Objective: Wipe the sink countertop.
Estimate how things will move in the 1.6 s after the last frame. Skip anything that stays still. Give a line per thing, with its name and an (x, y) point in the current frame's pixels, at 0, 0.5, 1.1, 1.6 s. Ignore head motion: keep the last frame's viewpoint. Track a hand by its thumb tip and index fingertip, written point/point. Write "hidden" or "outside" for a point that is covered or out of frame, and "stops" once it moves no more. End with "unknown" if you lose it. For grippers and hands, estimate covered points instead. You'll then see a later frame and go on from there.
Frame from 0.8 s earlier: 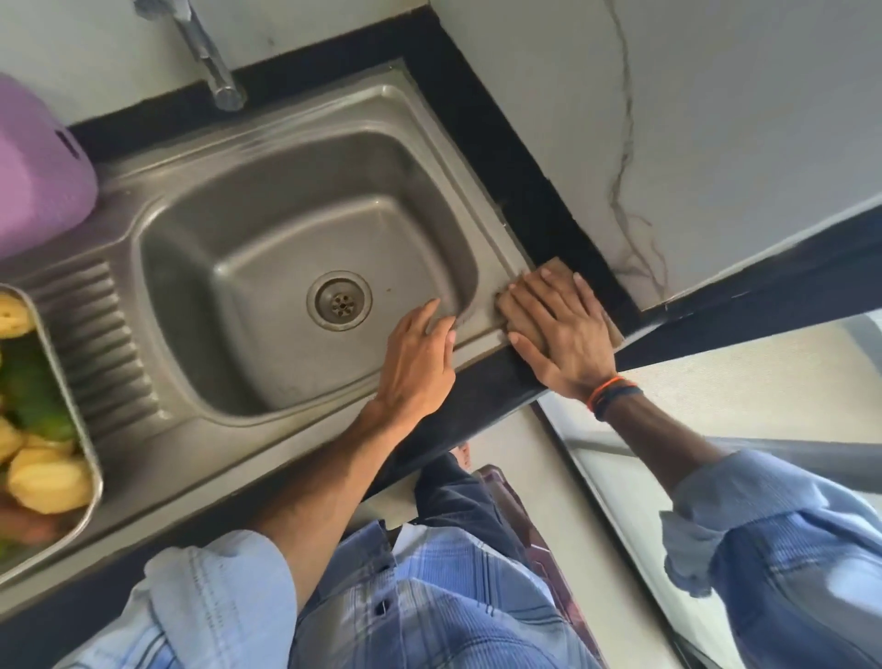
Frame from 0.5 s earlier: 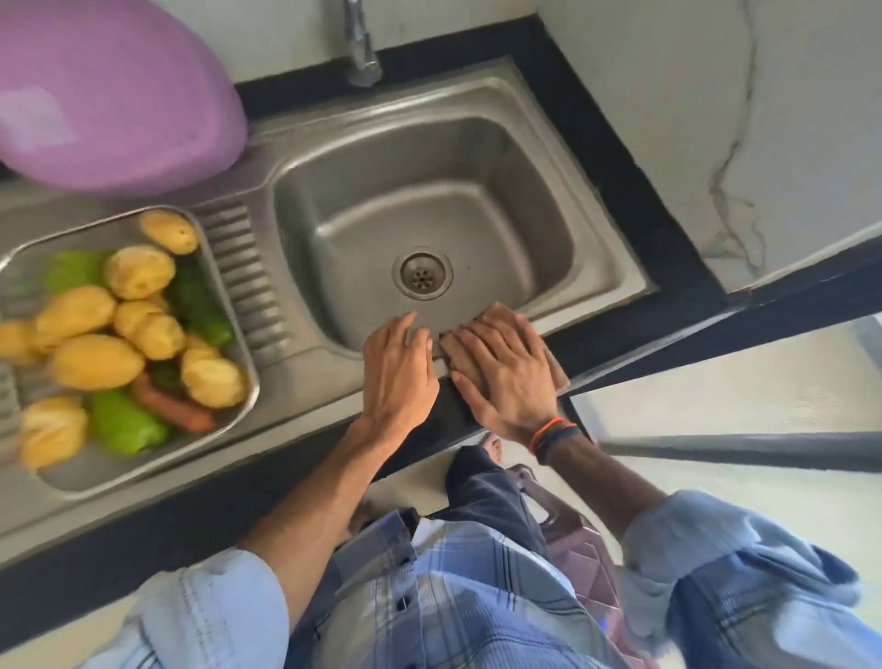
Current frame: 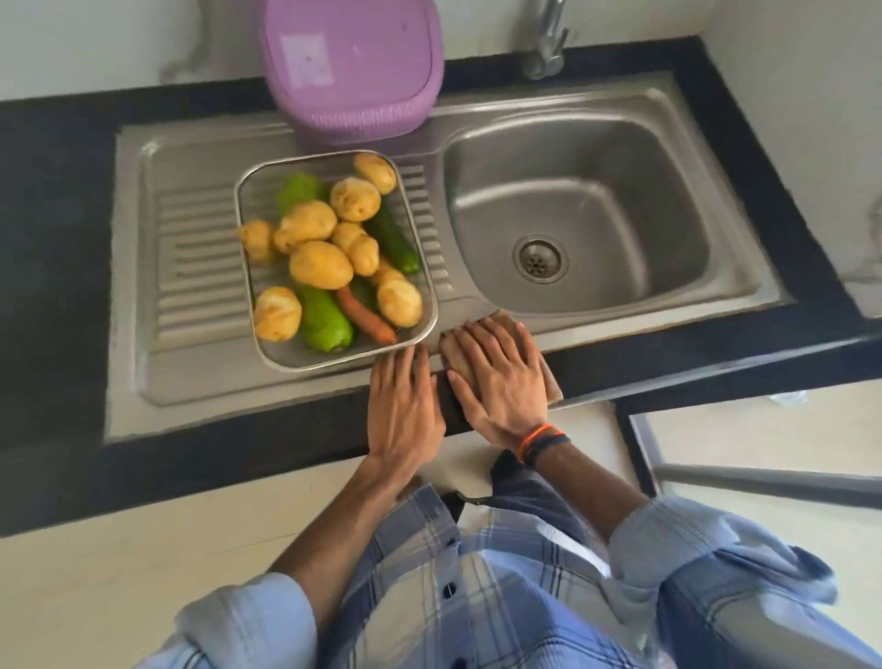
brown wiping cloth: (499, 361) (501, 365) (735, 325) (826, 291)
left hand: (429, 380)/(418, 349) (429, 381)/(420, 350) (651, 321)/(633, 306) (727, 290)/(714, 264)
right hand: (455, 369)/(458, 335) (461, 386)/(464, 340) (697, 327)/(705, 292) (789, 281)/(802, 255)

